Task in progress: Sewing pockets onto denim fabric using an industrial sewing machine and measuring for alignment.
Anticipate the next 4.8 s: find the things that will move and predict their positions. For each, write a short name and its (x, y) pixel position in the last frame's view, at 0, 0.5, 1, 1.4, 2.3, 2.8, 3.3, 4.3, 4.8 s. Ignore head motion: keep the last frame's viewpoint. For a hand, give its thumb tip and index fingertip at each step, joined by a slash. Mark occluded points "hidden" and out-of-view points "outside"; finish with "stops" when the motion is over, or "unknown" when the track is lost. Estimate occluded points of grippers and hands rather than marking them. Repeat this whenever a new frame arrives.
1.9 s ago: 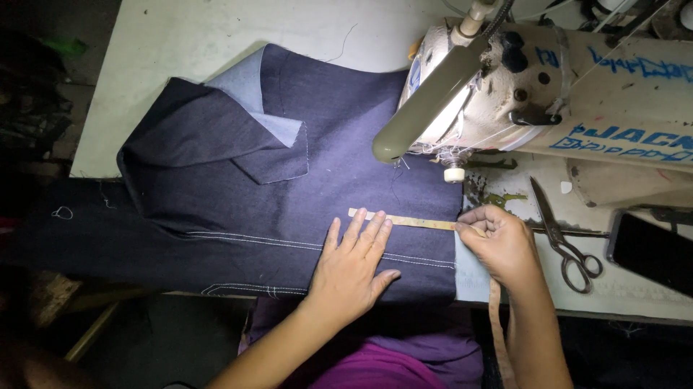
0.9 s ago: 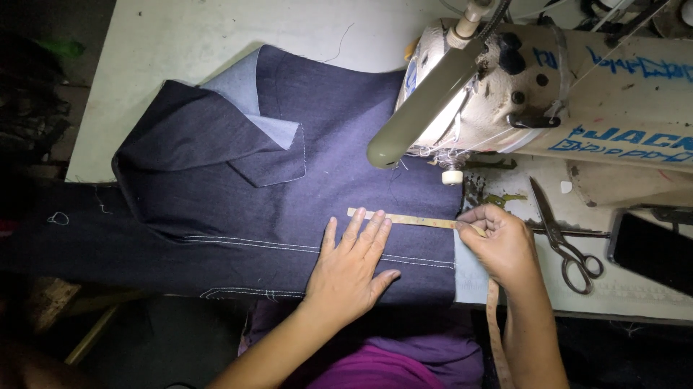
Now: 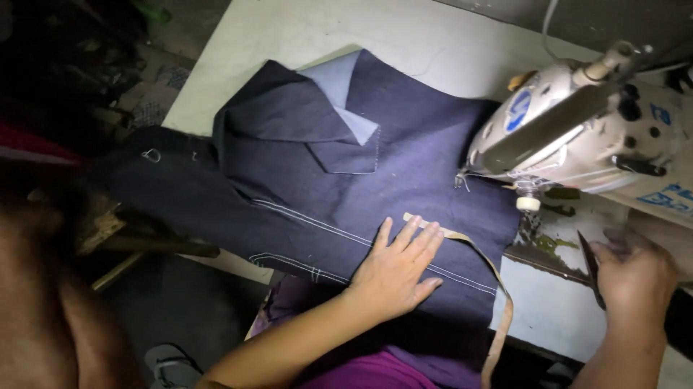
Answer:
large dark denim garment panel: (349, 194) (349, 194) (349, 194) (349, 194) (349, 194) (338, 218) stops
yellow measuring tape: (472, 243) hidden hidden hidden (451, 238) (456, 282) (444, 243) (465, 261) (464, 261)
white tailor's chalk: (515, 228) (415, 216) hidden hidden hidden (574, 254) stops
left hand: (440, 284)/(441, 234) (437, 283)/(435, 237) (437, 282)/(436, 235) (437, 281)/(433, 236) (434, 268)/(440, 238) (368, 229)/(364, 188) (427, 274)/(438, 240) (437, 281)/(434, 233) (440, 287)/(436, 236)
right hand: (596, 244)/(607, 241) (425, 221)/(415, 209) (416, 210)/(405, 218) (414, 209)/(402, 217) (465, 250)/(465, 233) (481, 290)/(469, 271) (462, 254)/(457, 238) (518, 267)/(520, 253) (516, 265)/(519, 254)

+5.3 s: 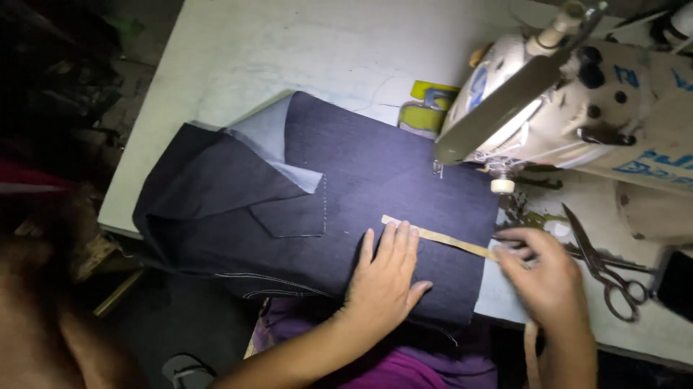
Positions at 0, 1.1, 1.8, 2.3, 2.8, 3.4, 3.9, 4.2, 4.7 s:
large dark denim garment panel: (319, 211) (319, 211) (319, 211) (319, 211) (319, 211) (324, 178) (319, 182) (294, 183) (303, 194)
yellow measuring tape: (460, 244) (438, 351) (415, 279) (401, 235) (436, 310) (427, 383) stops
white tailor's chalk: (560, 229) hidden hidden (438, 205) (558, 245) (632, 268) (639, 267) stops
left hand: (430, 284)/(415, 229) (422, 283)/(408, 231) (420, 282)/(405, 230) (421, 281)/(409, 232) (408, 257)/(403, 251) (350, 111)/(338, 75) (321, 79)/(304, 51) (257, 74)/(235, 52) (286, 145)/(291, 118)
right hand: (503, 250)/(504, 237) (414, 223)/(395, 212) (380, 218)/(371, 213) (456, 212)/(442, 201) (563, 251)/(565, 238) (635, 276)/(641, 260) (497, 288)/(527, 260) (471, 299)/(490, 265) (513, 229)/(511, 218)

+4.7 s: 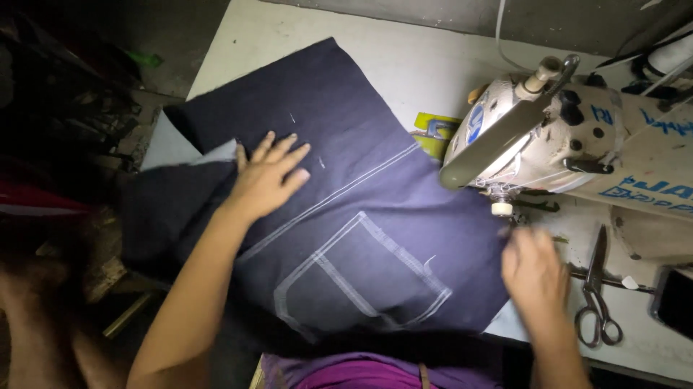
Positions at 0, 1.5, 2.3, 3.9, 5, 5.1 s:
large dark denim garment panel: (314, 216) (349, 226) (410, 238) (429, 243) stops
left hand: (302, 171)/(306, 147) (365, 176)/(362, 147) (331, 200)/(343, 183) (344, 228)/(351, 206) outside outside
right hand: (513, 248)/(510, 238) (527, 205)/(550, 201) (559, 281)/(564, 233) outside outside outside

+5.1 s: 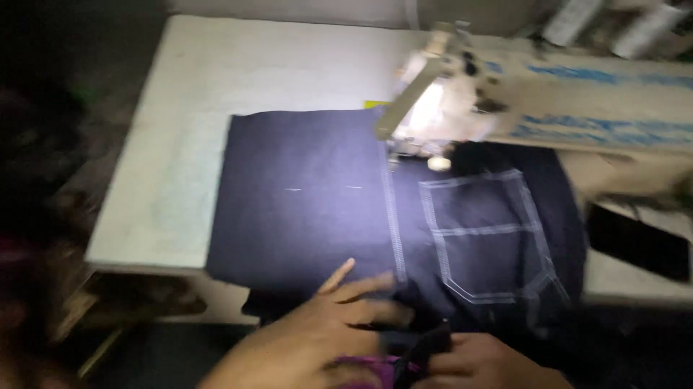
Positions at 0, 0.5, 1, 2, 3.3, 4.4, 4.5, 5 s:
large dark denim garment panel: (390, 216) (390, 216) (390, 216) (391, 214) (407, 213) stops
denim pocket piece with white stitching: (424, 348) (335, 332) (298, 261) (296, 241) (316, 246) stops
left hand: (372, 378)/(387, 357) (279, 370)/(279, 353) (265, 213)/(259, 197) (354, 190)/(350, 157) (371, 200)/(370, 168) (360, 194)/(356, 175) (363, 189)/(357, 175) (365, 187)/(362, 184)
right hand: (435, 381)/(418, 388) (381, 340)/(367, 338) (343, 236)/(346, 217) (481, 212)/(485, 191) (405, 288)/(395, 280) (360, 256)/(352, 238) (363, 255)/(357, 234) (368, 235)/(363, 226)

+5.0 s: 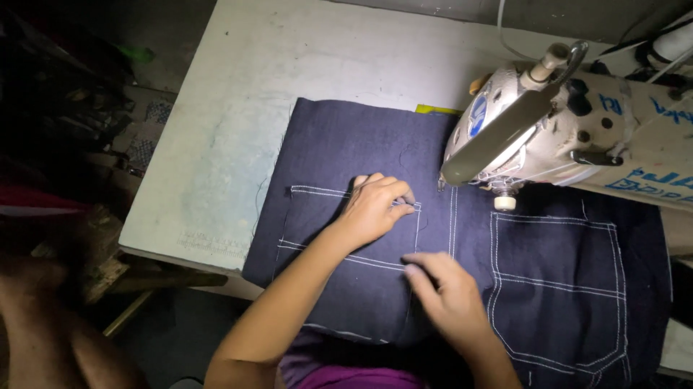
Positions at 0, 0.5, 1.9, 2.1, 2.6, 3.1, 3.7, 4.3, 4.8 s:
left hand: (412, 210)/(408, 206) (411, 206)/(412, 183) (415, 204)/(413, 176) (417, 205)/(410, 180) (416, 205)/(411, 182) (413, 204)/(410, 182) (410, 204)/(412, 185) (406, 246)/(412, 217) (415, 266)/(420, 223)
right hand: (411, 272)/(405, 259) (413, 214)/(429, 202) (406, 290)/(408, 277) (408, 290)/(408, 277) (406, 290)/(405, 277) (403, 289)/(404, 270) (402, 289)/(403, 268) (558, 294)/(602, 279) (582, 288)/(638, 268)

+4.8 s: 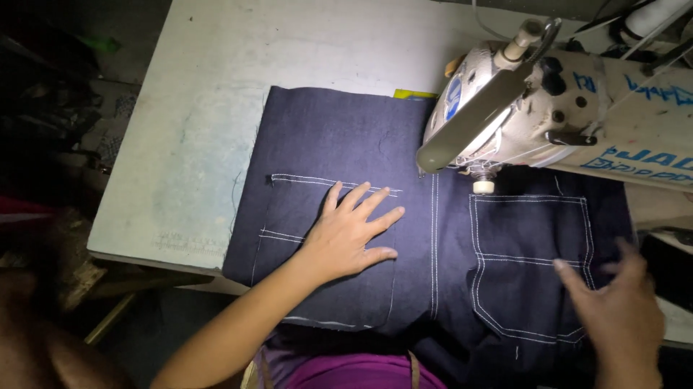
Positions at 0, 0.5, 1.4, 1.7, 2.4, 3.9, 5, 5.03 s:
large dark denim garment panel: (433, 225) (434, 230) (433, 223) (433, 223) (433, 223) (457, 212) stops
denim pocket piece with white stitching: (327, 251) (331, 254) (330, 254) (330, 254) (328, 253) (353, 233) stops
left hand: (397, 256)/(401, 211) (399, 262)/(404, 214) (380, 192)/(385, 178) (381, 193)/(384, 178) (395, 247)/(398, 208) (422, 229)/(417, 194) (421, 219)/(420, 188) (422, 217)/(420, 187)
right hand: (561, 267)/(613, 244) (584, 270)/(572, 246) (382, 271)/(386, 246) (383, 271)/(387, 246) (579, 297)/(644, 283) (613, 269)/(634, 233) (430, 169)/(442, 184) (432, 171)/(444, 186)

